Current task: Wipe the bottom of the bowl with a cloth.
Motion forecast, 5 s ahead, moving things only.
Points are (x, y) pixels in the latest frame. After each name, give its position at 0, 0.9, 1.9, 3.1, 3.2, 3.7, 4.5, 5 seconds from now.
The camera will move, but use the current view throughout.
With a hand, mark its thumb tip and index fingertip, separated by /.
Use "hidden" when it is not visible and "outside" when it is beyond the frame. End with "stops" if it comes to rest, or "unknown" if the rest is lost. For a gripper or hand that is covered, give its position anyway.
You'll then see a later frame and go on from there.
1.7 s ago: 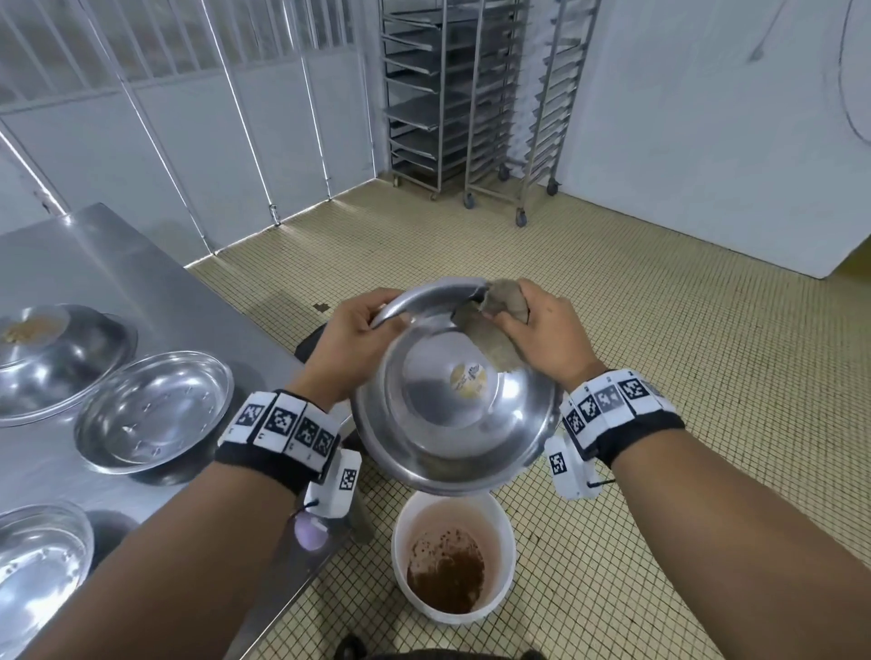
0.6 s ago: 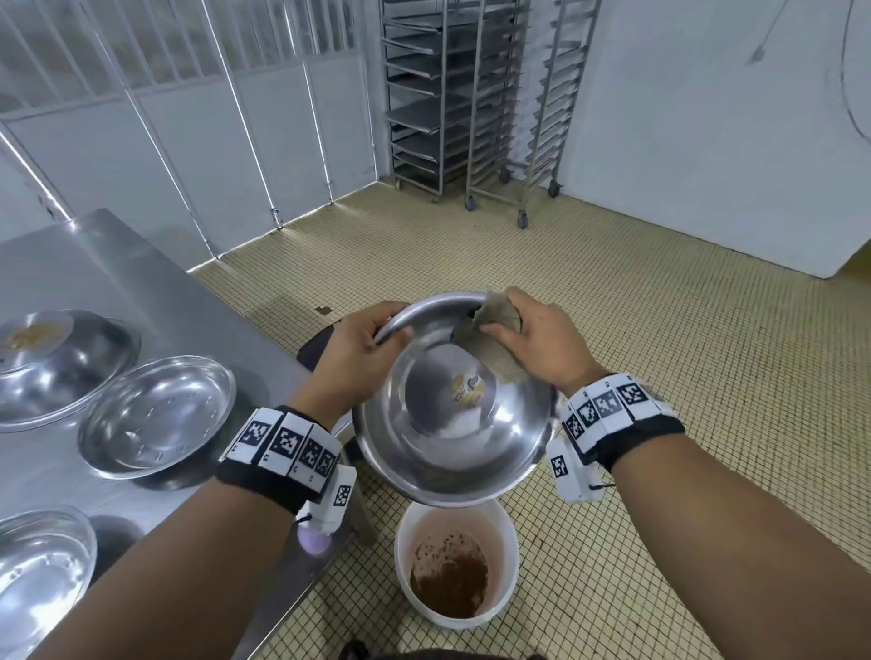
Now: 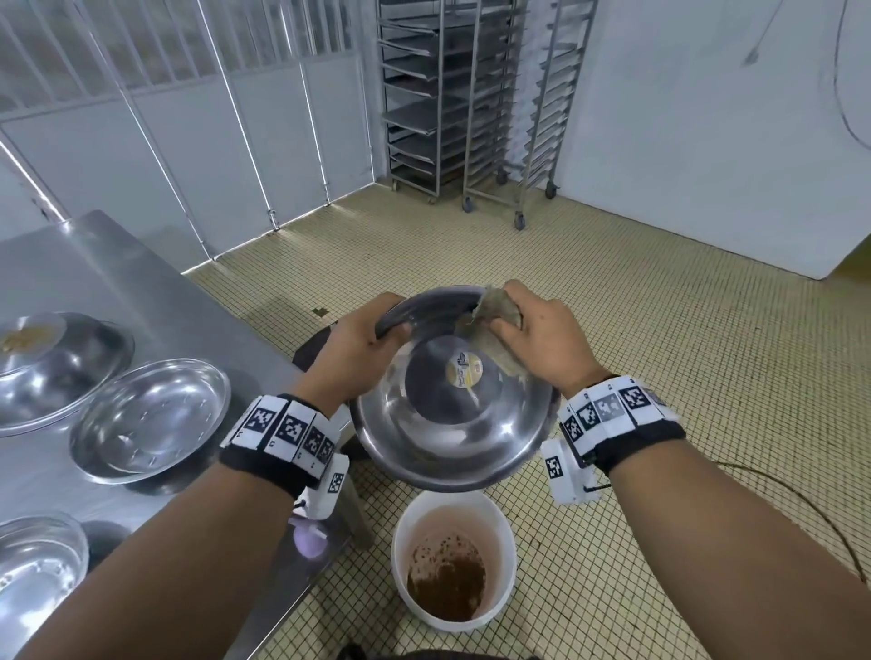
wide steel bowl with round sticker: (453, 389) (464, 386) (456, 402) (456, 347) (456, 347) (454, 339) (462, 388) (474, 366)
grey-brown cloth: (495, 324) (500, 320) (504, 340) (522, 344) (517, 353) (517, 346) (512, 339) (527, 323)
left hand: (409, 322)/(411, 326) (414, 319)/(424, 313) (416, 321)/(421, 309) (392, 305)/(398, 298) (390, 300)/(395, 291) (379, 307)/(384, 297) (400, 320)/(408, 321) (403, 312)/(410, 305)
right hand: (494, 319)/(503, 308) (491, 313)/(509, 304) (497, 334)/(499, 328) (519, 328)/(530, 322) (517, 335)/(531, 324) (519, 326)/(527, 318) (503, 327)/(518, 321) (520, 308)/(532, 303)

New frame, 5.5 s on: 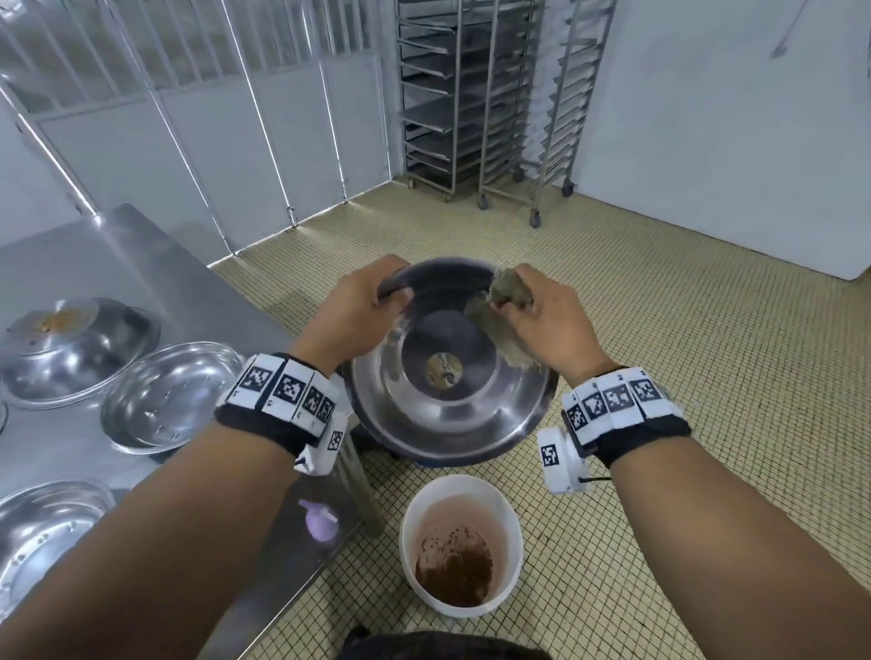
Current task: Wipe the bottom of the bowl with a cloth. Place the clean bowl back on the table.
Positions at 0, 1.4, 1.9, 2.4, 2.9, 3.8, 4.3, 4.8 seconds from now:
wide steel bowl with round sticker: (449, 361) (429, 308) (313, 381) outside outside outside outside outside
grey-brown cloth: (501, 310) (494, 319) (387, 360) (103, 463) outside outside outside outside
left hand: (405, 285)/(412, 279) (355, 293)/(357, 288) (213, 404)/(216, 390) outside outside outside outside outside
right hand: (505, 303)/(505, 293) (497, 301)/(510, 291) (380, 338)/(385, 334) (90, 435)/(92, 423) outside outside outside outside

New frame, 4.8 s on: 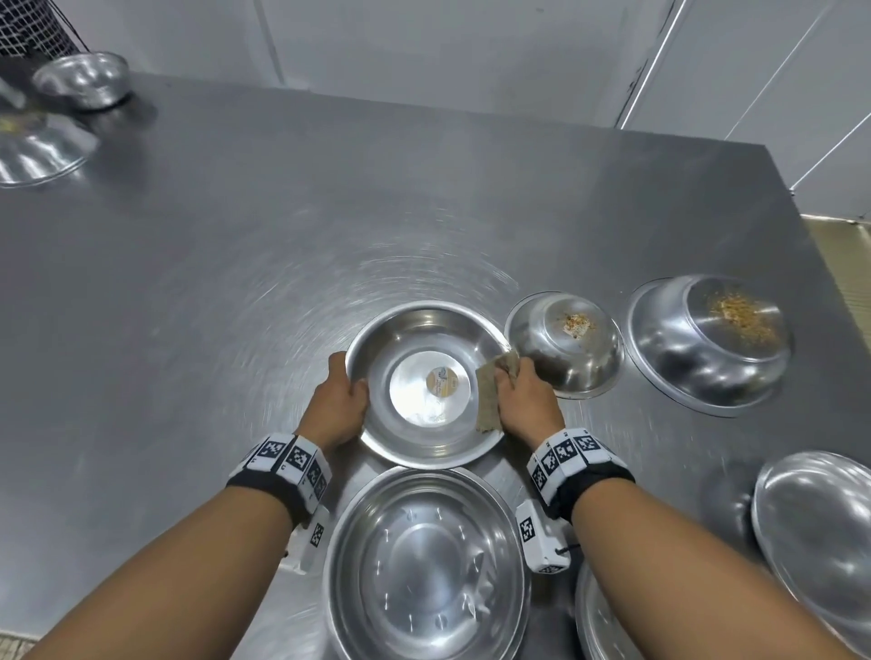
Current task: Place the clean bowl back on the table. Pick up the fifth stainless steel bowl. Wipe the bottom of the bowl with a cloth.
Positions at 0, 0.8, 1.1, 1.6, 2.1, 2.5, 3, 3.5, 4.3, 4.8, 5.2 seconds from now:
wide steel bowl with round sticker: (430, 385) (459, 399) (459, 399) (459, 399) (459, 399) (459, 399) (459, 399) (459, 399) hidden hidden hidden
grey-brown cloth: (493, 389) (625, 404) (628, 382) (613, 359) (622, 349) (651, 329) (721, 393) outside outside outside outside
small steel bowl: (566, 343) (566, 343) (566, 343) (561, 343) (564, 337) (576, 317) (606, 380) (779, 570) outside outside outside
left hand: (362, 378)/(351, 359) (479, 317)/(466, 297) (538, 311)/(523, 296) (548, 306)/(531, 318) (565, 293)/(550, 307) (574, 267)/(556, 286) (587, 332)/(567, 342) (805, 536)/(719, 490) outside outside outside
right hand: (501, 370)/(507, 375) (644, 358)/(633, 365) (639, 344)/(631, 355) (617, 346)/(615, 351) (624, 337)/(624, 346) (649, 307)/(638, 314) (715, 371)/(693, 370) outside outside outside outside

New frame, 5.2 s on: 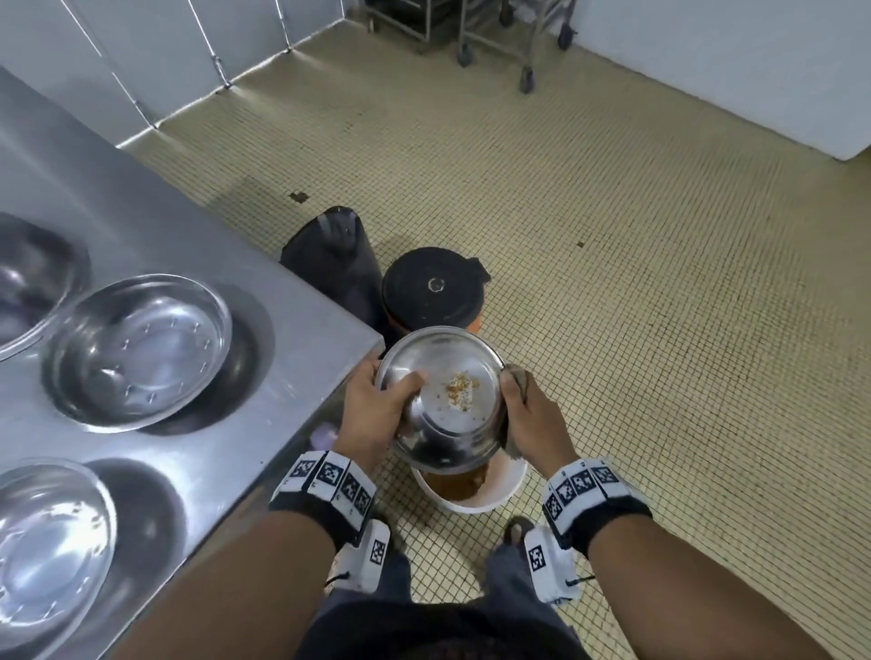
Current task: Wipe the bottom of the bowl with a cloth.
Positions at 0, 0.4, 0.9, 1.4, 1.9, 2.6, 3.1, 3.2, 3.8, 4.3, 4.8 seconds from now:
grey-brown cloth: (516, 386) (533, 414) (544, 376) (521, 394) (510, 411) (514, 418) (492, 399) (489, 397) (515, 410) (526, 368) (524, 402)
small steel bowl: (446, 397) (466, 411) (479, 413) (464, 401) (473, 412) (479, 417) (470, 394) (473, 387) (486, 408) (490, 398) (493, 383)
left hand: (424, 373)/(405, 367) (454, 392)/(428, 392) (479, 394)/(444, 398) (464, 377)/(429, 388) (470, 381)/(439, 392) (473, 384)/(446, 394) (469, 366)/(442, 383) (465, 363)/(444, 381) (469, 365)/(451, 382) (479, 357)/(461, 371) (472, 344)/(459, 359)
right hand: (502, 370)/(496, 380) (523, 387)/(514, 400) (542, 369)/(543, 358) (517, 375)/(514, 376) (516, 399)/(505, 396) (523, 397)/(512, 397) (498, 397)/(485, 381) (491, 405)/(479, 384) (524, 396)/(516, 395) (533, 357)/(521, 346) (535, 375)/(525, 394)

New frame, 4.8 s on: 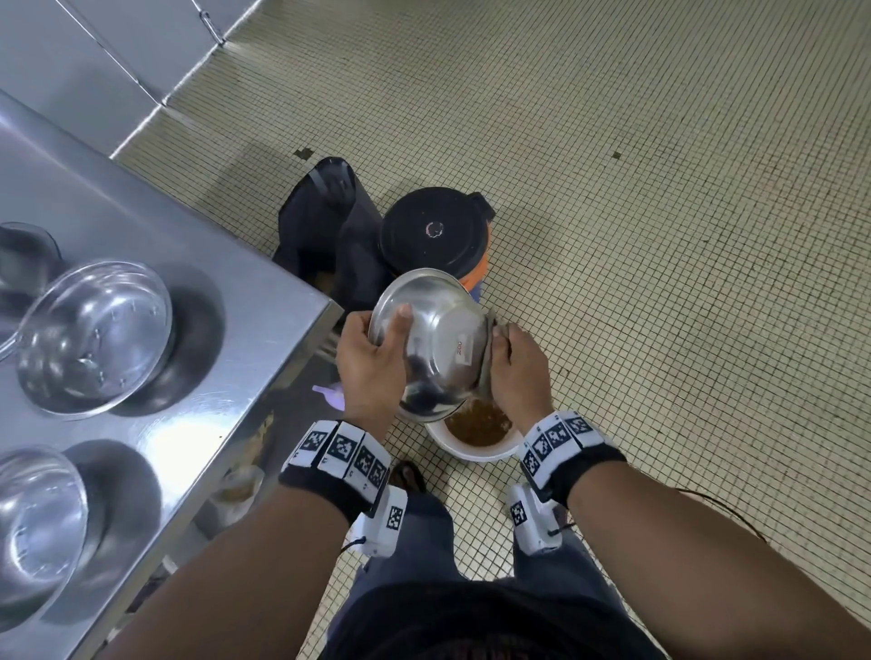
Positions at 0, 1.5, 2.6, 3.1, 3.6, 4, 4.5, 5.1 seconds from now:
grey-brown cloth: (489, 357) (485, 349) (434, 237) (443, 230) (438, 169) (445, 183) (468, 184) (524, 199)
small steel bowl: (433, 343) (433, 342) (416, 337) (388, 299) (392, 257) (398, 269) (411, 277) (405, 252)
left hand: (402, 301)/(392, 320) (405, 303)/(393, 317) (367, 266)/(365, 266) (321, 191)/(332, 224) (321, 137)/(326, 198) (326, 144)/(328, 206) (342, 143)/(340, 205) (319, 120)/(325, 188)
right hand: (499, 326)/(490, 347) (489, 336)/(489, 314) (389, 183)/(391, 139) (398, 167)/(402, 195) (423, 121)/(416, 139) (429, 140)/(415, 160) (442, 117)/(429, 156) (494, 110)/(465, 161)

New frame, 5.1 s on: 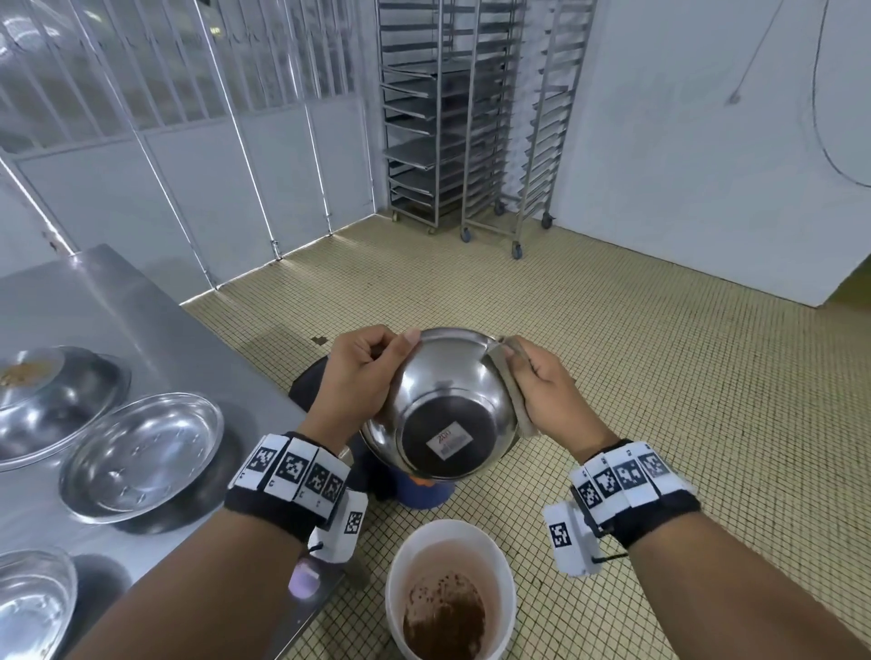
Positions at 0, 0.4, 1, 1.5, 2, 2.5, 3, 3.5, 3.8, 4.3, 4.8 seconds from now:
grey-brown cloth: (510, 384) (522, 364) (519, 372) (516, 362) (530, 355) (525, 353) (513, 350) (518, 359) (490, 339) stops
small steel bowl: (441, 404) (447, 385) (443, 385) (445, 382) (455, 371) (449, 368) (447, 376) (448, 379) (459, 391) (453, 385) (456, 385)
left hand: (412, 332)/(402, 363) (397, 314)/(393, 352) (401, 314)/(397, 347) (398, 317)/(393, 353) (396, 316)/(390, 353) (402, 302)/(399, 339) (403, 311)/(399, 348) (396, 318)/(390, 355) (431, 322)/(426, 349) (420, 316)/(414, 346) (424, 317)/(416, 347)
right hand: (498, 341)/(481, 361) (516, 323)/(494, 343) (512, 331)/(493, 350) (507, 322)/(493, 347) (524, 314)/(500, 327) (518, 315)/(504, 338) (501, 314)/(487, 331) (510, 325)/(493, 341) (480, 317)/(478, 339) (485, 311)/(478, 332) (490, 311)/(479, 328)

